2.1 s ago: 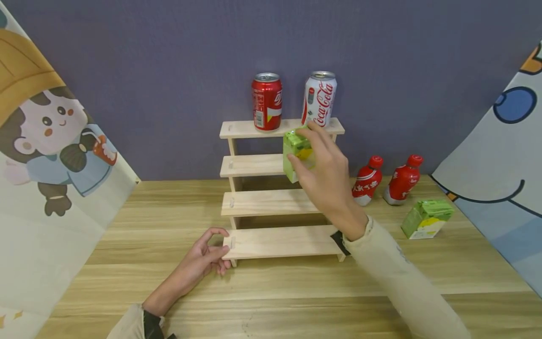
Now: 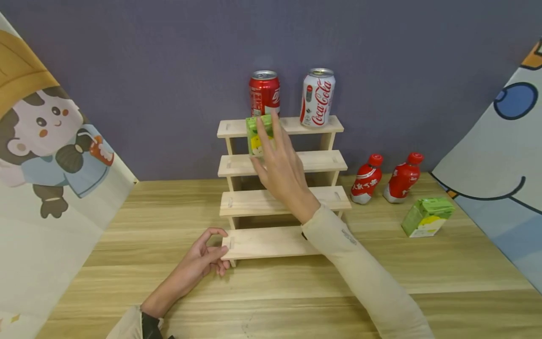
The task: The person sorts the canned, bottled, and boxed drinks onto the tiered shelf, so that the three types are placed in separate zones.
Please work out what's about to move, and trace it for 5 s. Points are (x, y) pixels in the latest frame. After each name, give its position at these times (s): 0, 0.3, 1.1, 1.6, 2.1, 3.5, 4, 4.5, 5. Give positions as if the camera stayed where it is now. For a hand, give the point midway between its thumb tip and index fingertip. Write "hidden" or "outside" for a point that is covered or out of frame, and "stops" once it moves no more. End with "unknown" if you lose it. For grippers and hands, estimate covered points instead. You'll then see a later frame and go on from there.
green juice box: (427, 218) (427, 218) (427, 218) (427, 218) (427, 218) (427, 218) (419, 215) (419, 211) (418, 210)
right hand: (256, 138) (267, 141) (292, 172) (311, 190) (342, 197) (429, 197) (425, 208) (420, 201) (418, 202)

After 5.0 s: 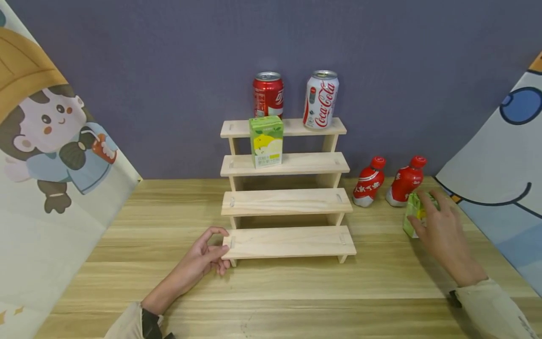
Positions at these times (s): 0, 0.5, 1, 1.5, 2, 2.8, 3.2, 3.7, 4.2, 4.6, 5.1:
green juice box: (421, 215) (423, 215) (421, 214) (416, 211) (411, 208) (409, 195) (403, 183) (381, 167) (357, 149) (332, 141) (317, 140)
right hand: (421, 206) (419, 205) (417, 206) (410, 203) (405, 202) (401, 191) (398, 178) (376, 160) (350, 140) (324, 128) (308, 127)

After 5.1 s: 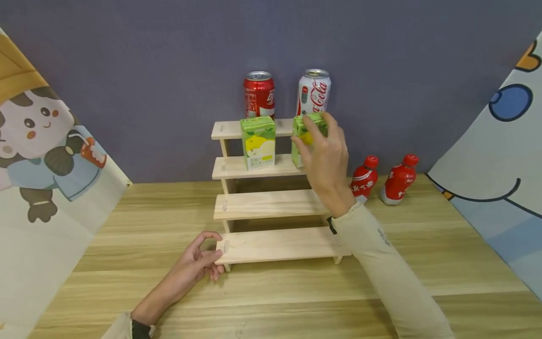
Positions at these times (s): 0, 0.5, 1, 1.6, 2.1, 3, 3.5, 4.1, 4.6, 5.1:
right hand: (300, 127) (300, 131) (304, 135) (321, 158) (331, 175) (364, 167) (373, 167) (370, 170) stops

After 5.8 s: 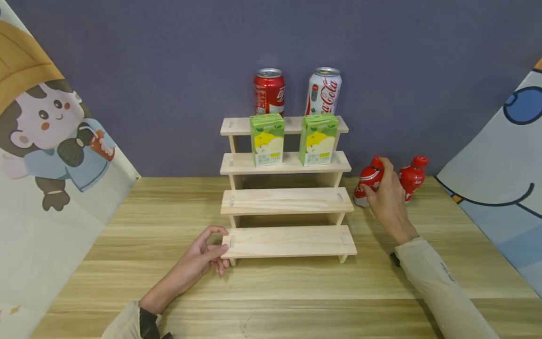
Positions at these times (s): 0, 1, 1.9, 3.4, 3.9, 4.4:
small red bottle: (369, 181) (372, 173) (377, 167) (329, 169) (306, 169) (280, 169)
right hand: (377, 172) (379, 164) (380, 159) (330, 163) (305, 162) (276, 160)

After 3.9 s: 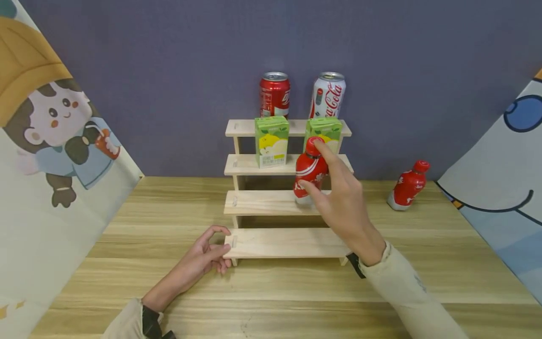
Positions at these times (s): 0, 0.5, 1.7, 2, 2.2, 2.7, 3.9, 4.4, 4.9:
small red bottle: (311, 171) (284, 171) (269, 173) stops
right hand: (311, 164) (282, 162) (266, 163) (266, 164) (267, 164) (280, 171) (373, 154) (404, 151) (419, 156)

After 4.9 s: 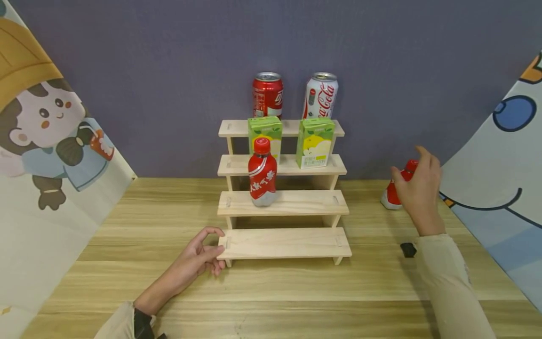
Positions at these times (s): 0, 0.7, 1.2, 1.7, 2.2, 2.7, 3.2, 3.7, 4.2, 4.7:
small red bottle: (401, 185) (399, 184) (399, 183) (399, 181) (396, 182) (393, 179) (384, 171) (371, 163) (360, 166) (339, 171)
right hand: (411, 156) (411, 168) (412, 171) (411, 171) (406, 171) (401, 169) (391, 160) (382, 157) (365, 160) (343, 168)

